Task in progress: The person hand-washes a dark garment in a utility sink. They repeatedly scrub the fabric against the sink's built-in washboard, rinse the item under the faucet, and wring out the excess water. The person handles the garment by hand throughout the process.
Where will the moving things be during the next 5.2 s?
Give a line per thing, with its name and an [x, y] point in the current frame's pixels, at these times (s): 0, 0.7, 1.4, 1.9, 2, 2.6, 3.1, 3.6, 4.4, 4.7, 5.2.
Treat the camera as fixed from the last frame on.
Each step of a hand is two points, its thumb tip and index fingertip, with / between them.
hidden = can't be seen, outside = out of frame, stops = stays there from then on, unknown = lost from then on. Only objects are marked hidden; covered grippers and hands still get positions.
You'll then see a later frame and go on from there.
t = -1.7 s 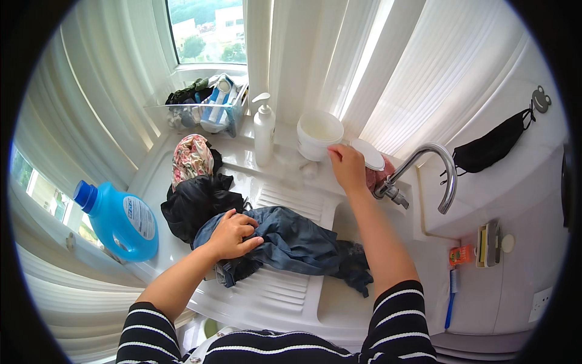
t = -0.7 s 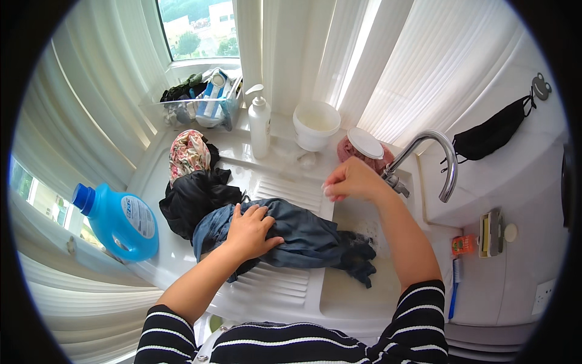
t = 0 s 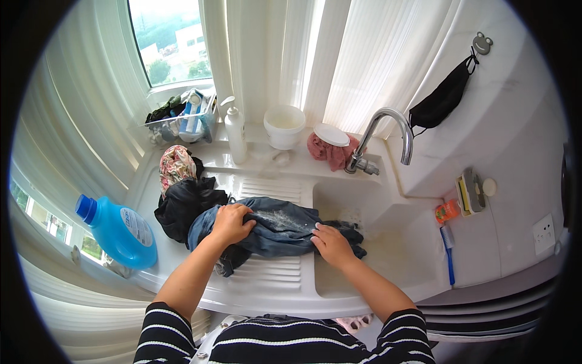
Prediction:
blue denim jeans: [275, 227] [271, 229] [268, 228] [255, 216] [260, 214] [263, 236] [259, 227] [252, 222] [262, 211] [267, 205] [266, 231]
left hand: [255, 223]/[249, 212] [264, 228]/[257, 208] [256, 230]/[260, 218] [228, 205]/[230, 194] [238, 228]/[239, 215] [280, 241]/[269, 238] [279, 209]/[271, 213] [239, 254]/[238, 246] [251, 221]/[255, 194] [262, 229]/[262, 202] [278, 241]/[271, 227]
right hand: [316, 240]/[315, 226] [312, 214]/[315, 210] [289, 197]/[298, 196] [293, 211]/[308, 206] [302, 219]/[315, 211] [280, 246]/[287, 240] [279, 224]/[284, 214] [287, 243]/[293, 220] [309, 238]/[317, 219] [301, 220]/[314, 200] [279, 253]/[281, 228]

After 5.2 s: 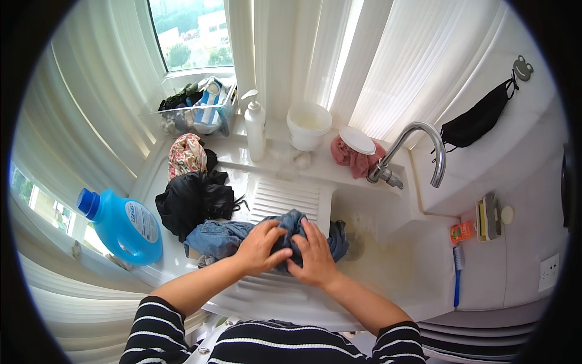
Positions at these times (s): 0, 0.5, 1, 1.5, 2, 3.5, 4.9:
blue denim jeans: [277, 237] [275, 246] [271, 255] [269, 257] [272, 257] [278, 225] [275, 228]
left hand: [290, 250]/[284, 234] [290, 261]/[286, 241] [285, 278]/[280, 256] [283, 278]/[278, 259] [284, 283]/[279, 265] [284, 229]/[271, 196] [276, 208]/[268, 206]
right hand: [289, 260]/[294, 236] [283, 280]/[292, 255] [286, 288]/[293, 272] [284, 287]/[285, 262] [286, 286]/[284, 271] [305, 250]/[318, 218] [293, 208]/[306, 184]

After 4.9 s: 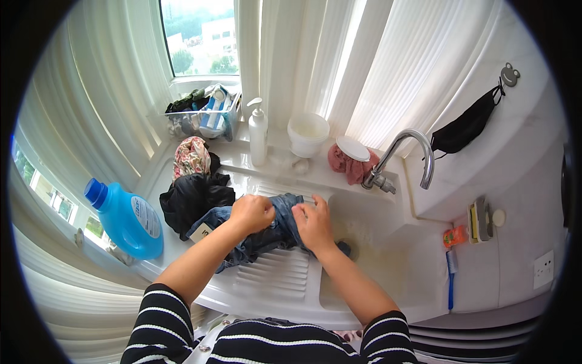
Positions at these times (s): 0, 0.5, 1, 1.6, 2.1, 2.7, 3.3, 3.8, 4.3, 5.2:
blue denim jeans: [273, 229] [275, 244] [272, 247] [269, 229] [270, 227] [275, 219] [281, 221] [274, 231] [281, 219] [268, 224]
left hand: [274, 211]/[267, 209] [283, 260]/[278, 244] [278, 266]/[264, 264] [289, 223]/[278, 223] [293, 229]/[283, 228] [291, 214]/[281, 209] [268, 233]/[263, 199] [253, 232]/[258, 206] [280, 239]/[269, 207] [280, 199]/[264, 194]
right hand: [290, 211]/[303, 188] [286, 277]/[286, 268] [281, 281]/[283, 274] [280, 237]/[288, 223] [287, 239]/[291, 225] [289, 235]/[296, 210] [320, 236]/[333, 215] [306, 244]/[312, 227] [300, 202]/[311, 191] [280, 207]/[294, 197]

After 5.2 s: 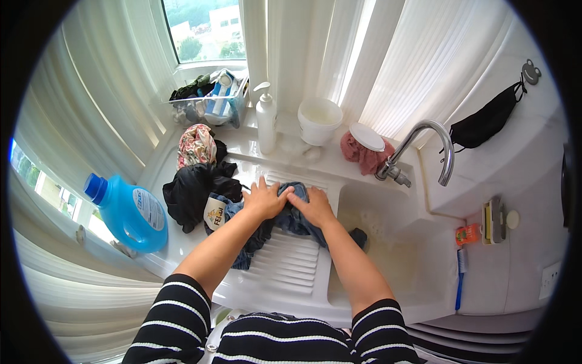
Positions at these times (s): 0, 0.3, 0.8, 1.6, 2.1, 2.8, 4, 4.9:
blue denim jeans: [277, 217] [282, 236] [280, 235] [280, 229] [282, 227] [284, 241] [282, 208] [284, 233]
left hand: [290, 191]/[274, 185] [294, 244]/[285, 239] [296, 236]/[287, 236] [307, 237]/[294, 220] [303, 238]/[297, 220] [278, 255]/[263, 248] [289, 185]/[277, 187] [286, 246]/[284, 231]
right hand: [290, 199]/[304, 189] [290, 255]/[296, 242] [292, 252]/[299, 238] [301, 250]/[304, 225] [298, 241]/[303, 219] [288, 262]/[295, 260] [303, 191]/[304, 176] [289, 246]/[288, 237]

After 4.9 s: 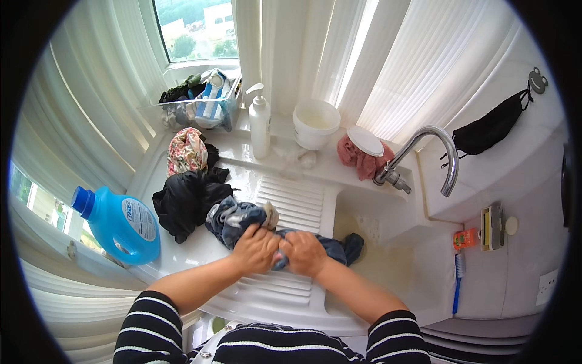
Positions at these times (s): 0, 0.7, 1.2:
blue denim jeans: [277, 240] [271, 212] [271, 214]
left hand: [280, 254]/[278, 238] [287, 196]/[277, 199] [286, 204]/[276, 208]
right hand: [283, 253]/[282, 244] [290, 213]/[295, 198] [290, 222]/[296, 210]

